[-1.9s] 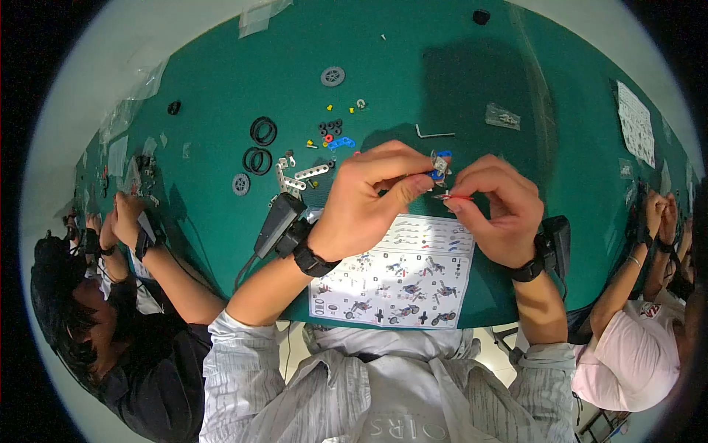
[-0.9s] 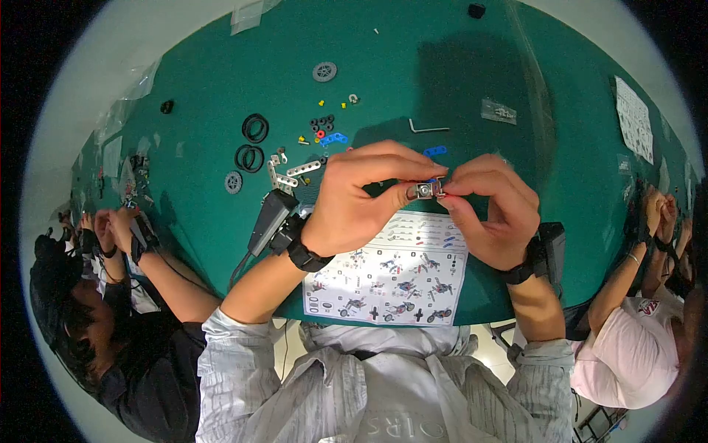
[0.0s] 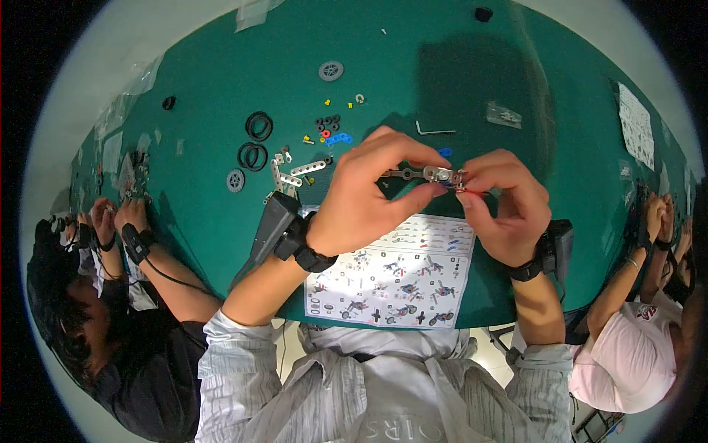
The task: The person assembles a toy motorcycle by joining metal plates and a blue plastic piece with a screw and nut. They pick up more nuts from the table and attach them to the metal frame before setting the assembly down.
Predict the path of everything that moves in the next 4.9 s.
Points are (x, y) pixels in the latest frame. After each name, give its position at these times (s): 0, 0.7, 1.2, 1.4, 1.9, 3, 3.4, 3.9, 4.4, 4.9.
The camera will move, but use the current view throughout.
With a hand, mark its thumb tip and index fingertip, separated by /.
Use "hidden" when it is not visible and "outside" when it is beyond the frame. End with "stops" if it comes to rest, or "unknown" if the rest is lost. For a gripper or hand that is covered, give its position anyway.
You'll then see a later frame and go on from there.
metal motorcycle frame assembly with blue piece: (445, 177) (473, 165) (474, 165) (478, 162) (462, 184) (472, 175) (502, 153) (504, 150) stops
red plastic plate with screw: (469, 192) (499, 182) (498, 184) (504, 183) (487, 206) (499, 194) (527, 152) (529, 151) (528, 148) hidden
left hand: (427, 189)/(436, 166) (400, 160)/(404, 148) (428, 175)/(436, 161) (438, 183)/(445, 168) (434, 180)/(433, 172) (427, 186)/(433, 165) (432, 187)/(429, 182) (438, 177)/(441, 167) (439, 182)/(436, 181) (439, 174)/(445, 172)
right hand: (458, 193)/(470, 183) (479, 184)/(497, 173) (482, 183)/(499, 175) (486, 181)/(503, 173) (468, 202)/(486, 193) (476, 197)/(497, 184) (527, 152)/(518, 146) (531, 149)/(519, 142) (527, 148)/(519, 139) (531, 151)/(523, 144)

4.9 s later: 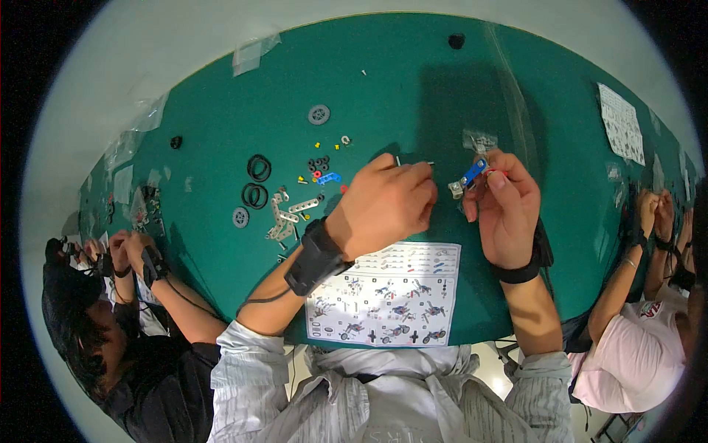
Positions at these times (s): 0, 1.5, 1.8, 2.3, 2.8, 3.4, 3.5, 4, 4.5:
metal motorcycle frame assembly with blue piece: (470, 176) (432, 190) (428, 193) (437, 201) (439, 200) (425, 203) (427, 208) (436, 221) (435, 222)
red plastic plate with screw: hidden (458, 209) (455, 209) (451, 209) (447, 209) (435, 200) (432, 197) (441, 213) (441, 216)
left hand: (418, 204)/(422, 202) (433, 225)/(437, 213) (431, 217)/(433, 203) (427, 202)/(430, 188) (426, 199)/(429, 182) (420, 186)/(422, 177) (424, 190)/(425, 179) (434, 201)/(436, 190) (434, 200)/(435, 195)
right hand: (494, 175)/(486, 169) (449, 213)/(458, 202) (443, 221)/(450, 212) (439, 216)/(449, 209) (440, 211)/(453, 201) (433, 205)/(444, 189) (438, 198)/(445, 185) (448, 196)/(452, 190) (444, 202)/(453, 195)

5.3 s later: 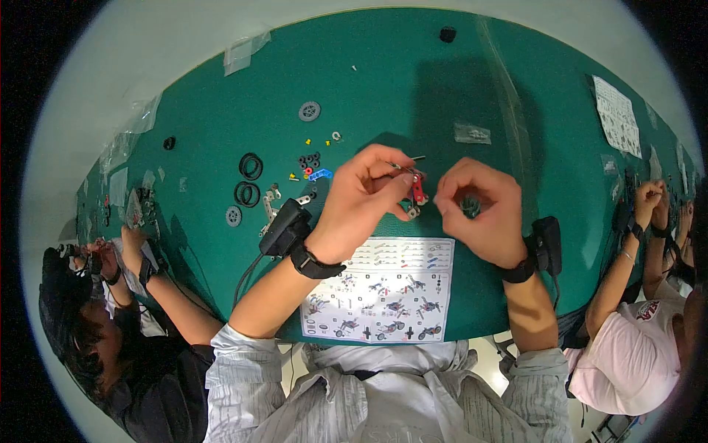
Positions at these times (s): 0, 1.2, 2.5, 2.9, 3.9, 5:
metal motorcycle frame assembly with blue piece: (413, 194) (424, 215) (423, 213) (422, 216) (432, 206) (414, 199)
left hand: (407, 179)/(411, 164) (425, 234)/(420, 207) (422, 227)/(417, 206) (422, 234)/(417, 208) (416, 223)/(422, 215) (406, 211)/(407, 198)
right hand: (438, 202)/(444, 197) (442, 227)/(452, 217) (439, 230)/(448, 220) (435, 230)/(446, 218) (441, 218)/(446, 212) (427, 210)/(431, 197)

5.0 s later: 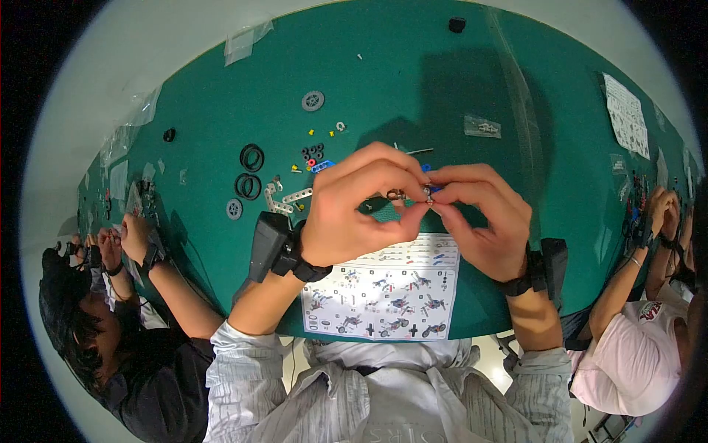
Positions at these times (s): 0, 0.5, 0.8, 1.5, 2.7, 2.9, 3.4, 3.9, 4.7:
red plastic plate with screw: hidden (434, 193) (433, 194) (428, 186) (426, 186) (425, 181) (427, 175) (431, 180) (441, 185)
left hand: (414, 206)/(416, 193) (416, 198)/(414, 185) (415, 201)/(412, 188) (410, 191)/(409, 177) (409, 189)/(407, 181) (409, 184)/(408, 176) (412, 180)/(410, 173) (412, 187)/(410, 172) (421, 195)/(419, 179)
right hand: (436, 206)/(441, 193) (433, 202)/(439, 189) (432, 204)/(436, 188) (428, 212)/(429, 181) (418, 223)/(426, 184) (417, 223)/(425, 179) (431, 198)/(427, 173) (434, 195)/(433, 175) (442, 194)/(448, 178)

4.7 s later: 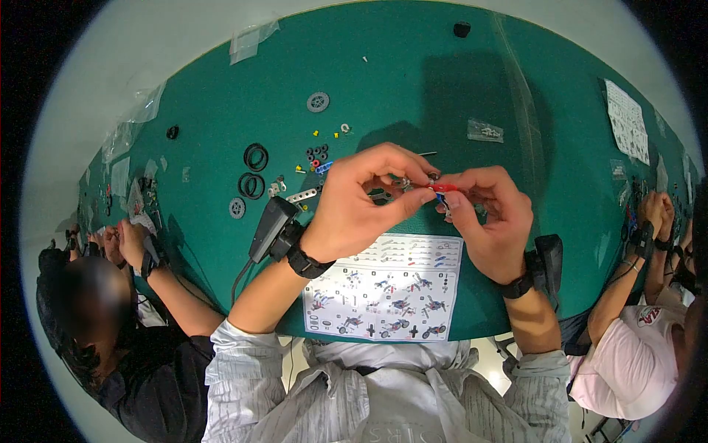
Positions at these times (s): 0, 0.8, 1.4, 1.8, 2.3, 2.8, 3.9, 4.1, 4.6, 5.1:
metal motorcycle frame assembly with blue piece: (436, 194) (434, 187) (446, 197) (449, 211) (445, 207) (445, 208) (441, 210) (443, 212) stops
red plastic plate with screw: (445, 188) (439, 174) (450, 208) (452, 234) (453, 227) (451, 229) stops
left hand: (425, 198)/(423, 182) (426, 190)/(424, 169) (428, 215)/(430, 198) (430, 234)/(429, 222) (429, 230)/(431, 214) (428, 229)/(430, 213) (413, 226)/(424, 207) (412, 234)/(426, 212) (418, 227)/(428, 209) (423, 222)/(423, 212)
right hand: (446, 197)/(451, 182) (451, 191)/(455, 181) (441, 211)/(456, 194) (442, 232)/(458, 211) (438, 232)/(450, 210) (439, 233)/(450, 212) (448, 224)/(452, 217) (449, 228)/(454, 218) (447, 231)/(455, 223) (449, 229)/(463, 216)

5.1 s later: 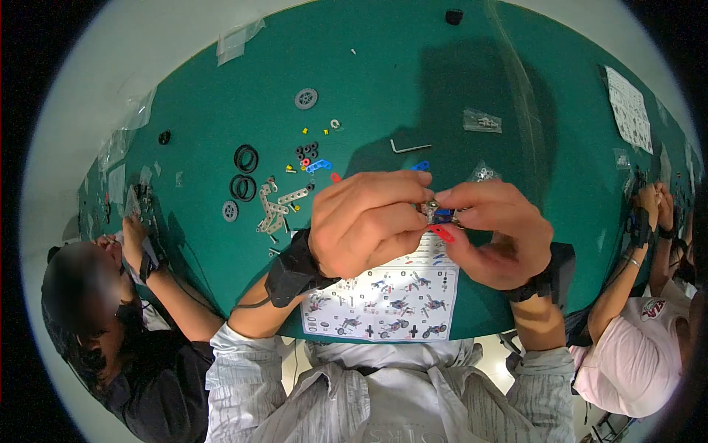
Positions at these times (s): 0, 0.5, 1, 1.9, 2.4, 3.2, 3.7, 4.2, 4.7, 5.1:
metal motorcycle frame assembly with blue piece: (440, 214) (443, 217) (445, 230) (439, 237) (441, 239) (446, 233) (447, 236) (446, 240) (406, 182) (350, 180)
red plastic plate with screw: (441, 233) (440, 237) (442, 250) (437, 260) (437, 263) (438, 256) (438, 261) (441, 267) (390, 208) (332, 197)
left hand: (416, 223)/(414, 213) (418, 237)/(413, 224) (422, 242)/(412, 237) (416, 252)/(403, 246) (420, 254)/(407, 248) (423, 247)/(414, 232) (422, 255)/(413, 236) (422, 259)/(414, 244) (380, 204)/(356, 186) (332, 196)/(306, 183)
right hand: (443, 230)/(457, 217) (442, 236)/(477, 202) (452, 245)/(474, 227) (455, 248)/(470, 231) (457, 254)/(476, 236) (451, 252)/(476, 242) (443, 263)/(477, 241) (440, 263)/(467, 235) (473, 180)/(484, 144) (443, 180)/(443, 167)

